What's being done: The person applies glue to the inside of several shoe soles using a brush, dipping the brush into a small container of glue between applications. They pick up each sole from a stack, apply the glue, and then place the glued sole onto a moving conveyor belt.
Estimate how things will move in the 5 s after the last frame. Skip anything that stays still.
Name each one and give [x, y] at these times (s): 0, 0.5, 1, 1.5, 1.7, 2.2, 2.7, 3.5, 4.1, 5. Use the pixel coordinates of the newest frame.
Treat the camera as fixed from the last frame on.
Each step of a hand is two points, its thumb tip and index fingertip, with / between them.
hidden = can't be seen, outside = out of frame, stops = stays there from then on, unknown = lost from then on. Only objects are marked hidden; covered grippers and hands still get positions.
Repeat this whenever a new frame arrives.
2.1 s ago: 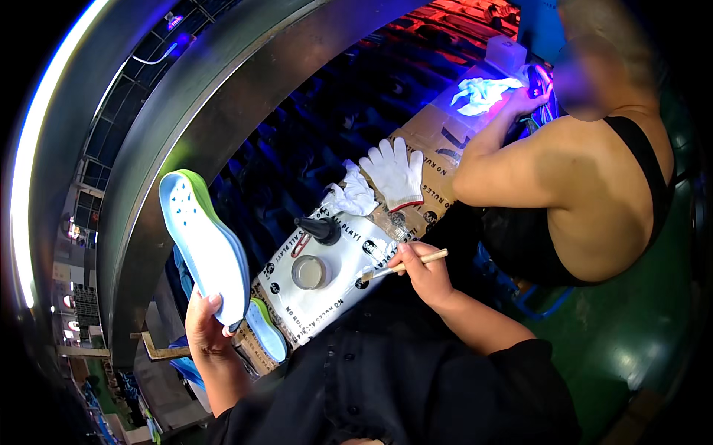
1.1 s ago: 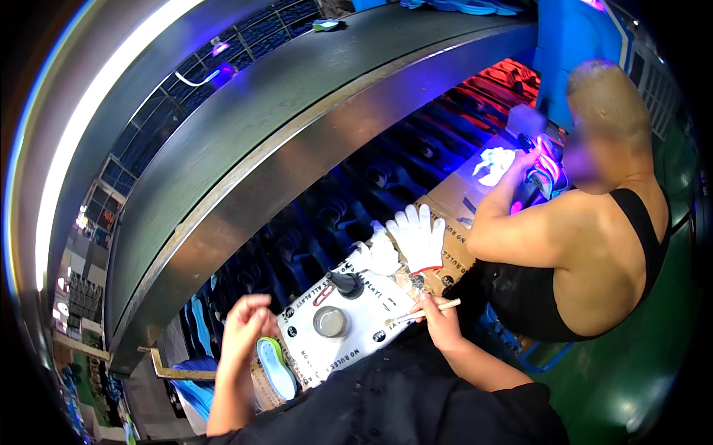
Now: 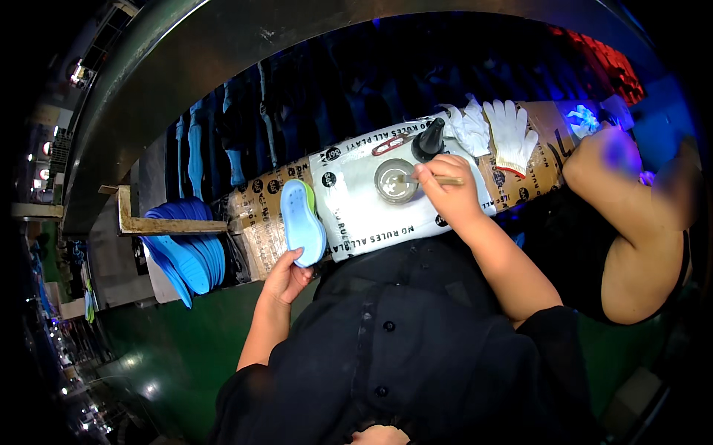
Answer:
wooden-handled glue brush: [430, 179] [459, 180] [459, 211] [421, 238] [432, 239] [436, 235] [429, 242] [439, 237] [504, 233] [501, 207]
light blue and lime green shoe sole: [302, 222] [277, 183] [303, 169] [308, 174] [309, 174] [328, 182] [318, 180] [308, 178] [495, 184] hidden
left hand: [298, 250]/[306, 245] [313, 226]/[291, 203] [341, 221]/[306, 194] [346, 225]/[311, 200] [344, 226]/[309, 201] [347, 229]/[322, 207] [348, 229]/[316, 207] [344, 229]/[309, 211] [459, 270]/[463, 180] [274, 278]/[276, 276]
right hand: [420, 169]/[423, 177] [460, 160]/[448, 172] [490, 185]/[459, 197] [413, 227]/[410, 233] [424, 222]/[420, 234] [430, 214]/[426, 230] [417, 228]/[417, 237] [433, 214]/[430, 231] [494, 213]/[486, 226] [520, 186]/[500, 202]

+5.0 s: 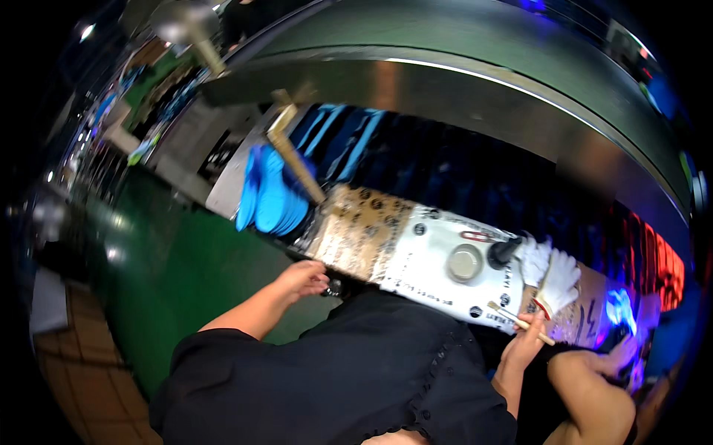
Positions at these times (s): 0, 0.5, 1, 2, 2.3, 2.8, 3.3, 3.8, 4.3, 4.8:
wooden-handled glue brush: [521, 323] [421, 222] [313, 218] [411, 265] [427, 262] [482, 238] [498, 286] [499, 293] [481, 274] [492, 278]
stack of blue shoe soles: [284, 198] [284, 198] [279, 192] [350, 242] [366, 226] [359, 230] stops
stack of blue shoe soles: [251, 189] [251, 189] [254, 190] [303, 258] [325, 214] [334, 209] stops
blue perforated shoe sole: hidden [279, 193] [295, 195] [364, 239] [376, 219] [367, 222] [367, 222] [360, 227] [385, 252] [383, 238]
blue perforated shoe sole: hidden [248, 196] [261, 193] [294, 258] [309, 213] [343, 221] stops
left hand: [322, 266]/[323, 266] [226, 205]/[231, 208] [262, 185]/[270, 186] [323, 258]/[318, 249] [345, 206]/[335, 214] [299, 234]/[297, 228] [344, 231]/[341, 215] [336, 233]/[339, 211] [363, 281]/[374, 252] [369, 276]/[380, 249]
right hand: [544, 314]/[523, 318] [390, 219]/[381, 212] [290, 223]/[323, 210] [368, 262]/[387, 235] [385, 252]/[405, 226] [484, 226]/[469, 221] [528, 295]/[510, 292] [516, 287]/[498, 287] [480, 263]/[478, 269] [488, 267]/[483, 272]

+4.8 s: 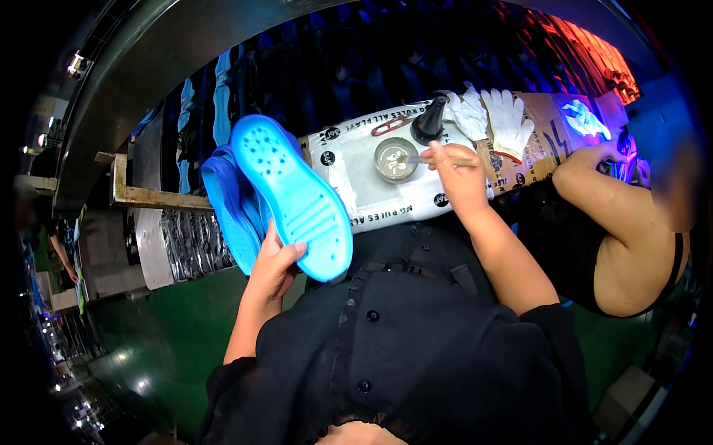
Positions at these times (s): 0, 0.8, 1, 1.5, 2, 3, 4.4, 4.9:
wooden-handled glue brush: [439, 160] [406, 210] [414, 207] [420, 205] [416, 217] [442, 214] [482, 189] [480, 191]
blue perforated shoe sole: [293, 197] [266, 133] [265, 130] [270, 134] [265, 137] [248, 141] hidden hidden
left hand: [306, 246]/[302, 207] [322, 197]/[287, 164] [320, 199]/[285, 164] [321, 204]/[281, 166] [326, 206]/[295, 172] [325, 202]/[310, 180] [196, 235]/[186, 223] [221, 245]/[216, 246]
right hand: [426, 151]/[425, 159] [398, 201]/[396, 205] [408, 195]/[405, 201] [410, 195]/[410, 201] [404, 213]/[408, 213] [435, 198]/[435, 211] [495, 172]/[476, 183] [500, 171]/[480, 183]

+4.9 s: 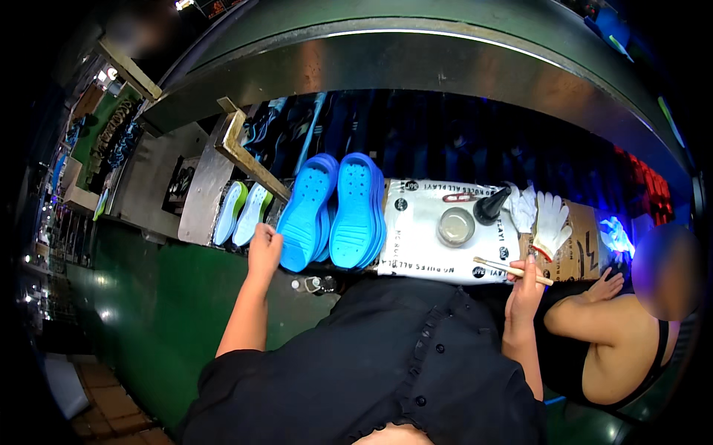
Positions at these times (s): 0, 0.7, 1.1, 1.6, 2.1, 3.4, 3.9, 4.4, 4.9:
wooden-handled glue brush: [513, 270] [500, 268] [483, 272] [488, 271] [484, 276] [488, 279] [528, 286] [546, 304] [522, 280]
blue perforated shoe sole: [305, 212] [372, 178] [397, 168] [399, 172] [403, 177] [389, 184] [523, 206] hidden hidden
left hand: [277, 235]/[272, 234] [385, 238]/[366, 201] [404, 243]/[385, 197] [405, 245]/[388, 207] [407, 249]/[391, 211] [411, 247]/[413, 230] [463, 258]/[463, 200] [667, 135]/[654, 131] [325, 225]/[323, 192]
right hand: [533, 259]/[515, 265] [521, 246]/[498, 257] [483, 260]/[476, 268] [494, 253]/[487, 267] [482, 266]/[478, 273] [489, 266]/[486, 272] [534, 275]/[524, 280] [554, 291]/[542, 294] [533, 269]/[518, 273]

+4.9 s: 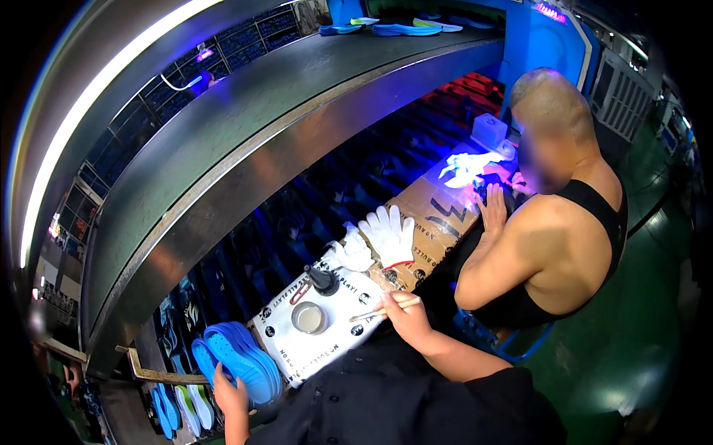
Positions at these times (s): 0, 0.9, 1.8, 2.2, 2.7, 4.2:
wooden-handled glue brush: [384, 310] [354, 316] [308, 359] [310, 356] [307, 362] [367, 327]
blue perforated shoe sole: [239, 362] [239, 358] [229, 325] [229, 326] [230, 342] [240, 317]
left hand: [237, 382]/[217, 363] [250, 384]/[250, 368] [271, 366]/[247, 349] [273, 366]/[250, 351] [272, 364]/[261, 355] [251, 371]/[246, 327]
right hand: [384, 296]/[378, 308] [353, 297]/[351, 314] [299, 356]/[306, 357] [299, 356]/[306, 356] [298, 363]/[305, 363] [364, 315]/[363, 327]

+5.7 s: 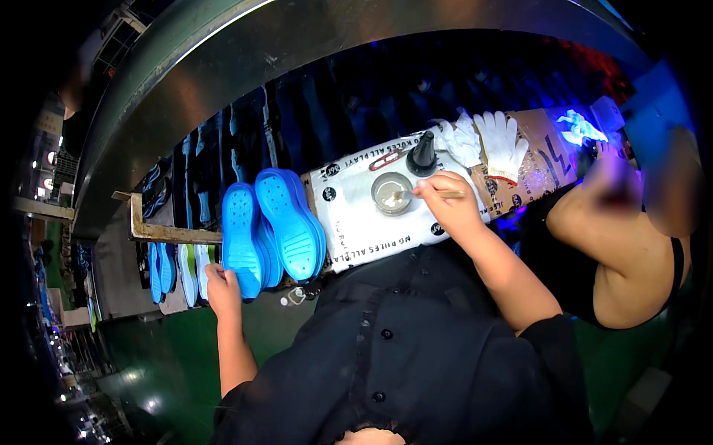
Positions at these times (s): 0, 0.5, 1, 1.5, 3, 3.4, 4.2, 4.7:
wooden-handled glue brush: [430, 195] [425, 192] [441, 192] [417, 245] [415, 248] [417, 243] [507, 237] [517, 237]
blue perforated shoe sole: [242, 239] [254, 244] [251, 221] [271, 183] [275, 177] [281, 175] [531, 149] hidden
left hand: [228, 272]/[221, 268] [253, 276]/[259, 265] [297, 249]/[286, 233] [334, 233]/[314, 209] [337, 231]/[317, 206] [339, 234]/[324, 213] [441, 229]/[435, 151] [565, 68]/[552, 58]
right hand: [423, 184]/[422, 190] [414, 184]/[416, 189] [445, 175]/[432, 187] [409, 237]/[409, 244] [404, 237]/[408, 245] [404, 233]/[412, 240] [499, 219]/[489, 232] [523, 220]/[508, 229]

